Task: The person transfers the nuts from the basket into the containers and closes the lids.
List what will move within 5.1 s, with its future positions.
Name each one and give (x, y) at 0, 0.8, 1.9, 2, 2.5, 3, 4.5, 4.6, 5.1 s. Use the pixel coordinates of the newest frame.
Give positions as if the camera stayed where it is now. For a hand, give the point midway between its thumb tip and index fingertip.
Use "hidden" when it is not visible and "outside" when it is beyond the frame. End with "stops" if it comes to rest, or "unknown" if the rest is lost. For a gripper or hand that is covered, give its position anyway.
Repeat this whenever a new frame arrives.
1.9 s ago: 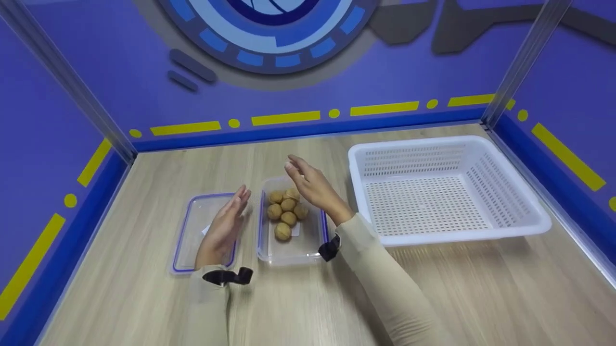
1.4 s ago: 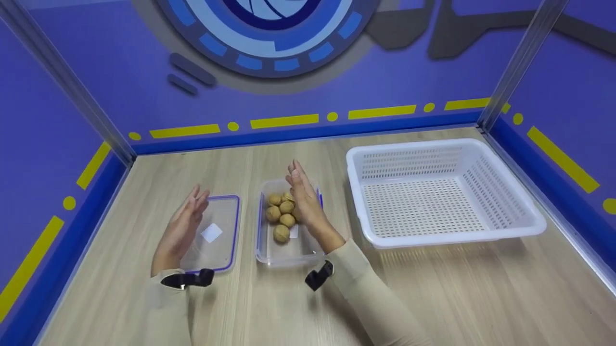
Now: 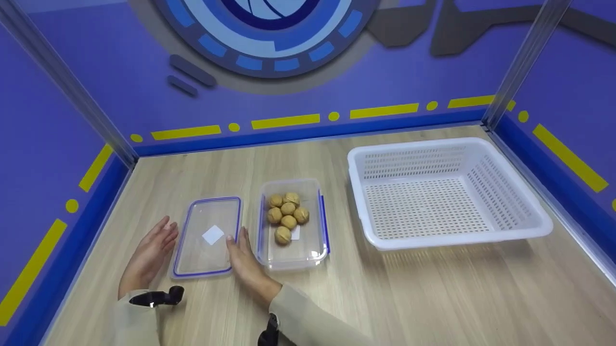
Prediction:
clear plastic lid with blue rim: (209, 236) (204, 240) (203, 237) (203, 236) (210, 227) (222, 216) (285, 206) (287, 205) (292, 204)
left hand: (173, 224) (176, 231) (178, 227) (177, 226) (182, 219) (194, 211) (257, 202) (260, 204) (263, 201)
right hand: (241, 234) (239, 241) (238, 237) (239, 236) (248, 220) (260, 208) (321, 196) (323, 196) (327, 197)

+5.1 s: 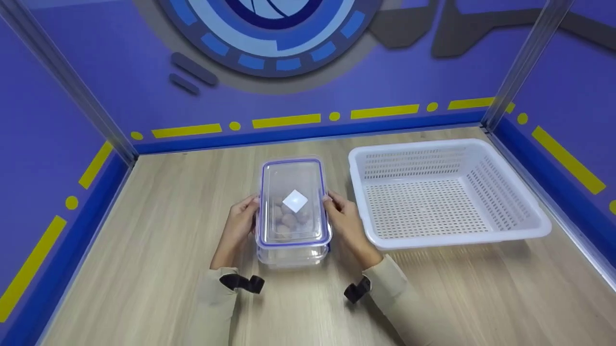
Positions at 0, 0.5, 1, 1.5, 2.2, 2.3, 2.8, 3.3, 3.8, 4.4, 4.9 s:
clear plastic lid with blue rim: (294, 203) (289, 195) (287, 184) (283, 189) (287, 202) (288, 203) (287, 206) (290, 209) (290, 212) (291, 217) (292, 218)
left hand: (264, 200) (257, 193) (254, 192) (254, 195) (254, 202) (256, 201) (255, 198) (258, 201) (260, 205) (262, 210) (264, 211)

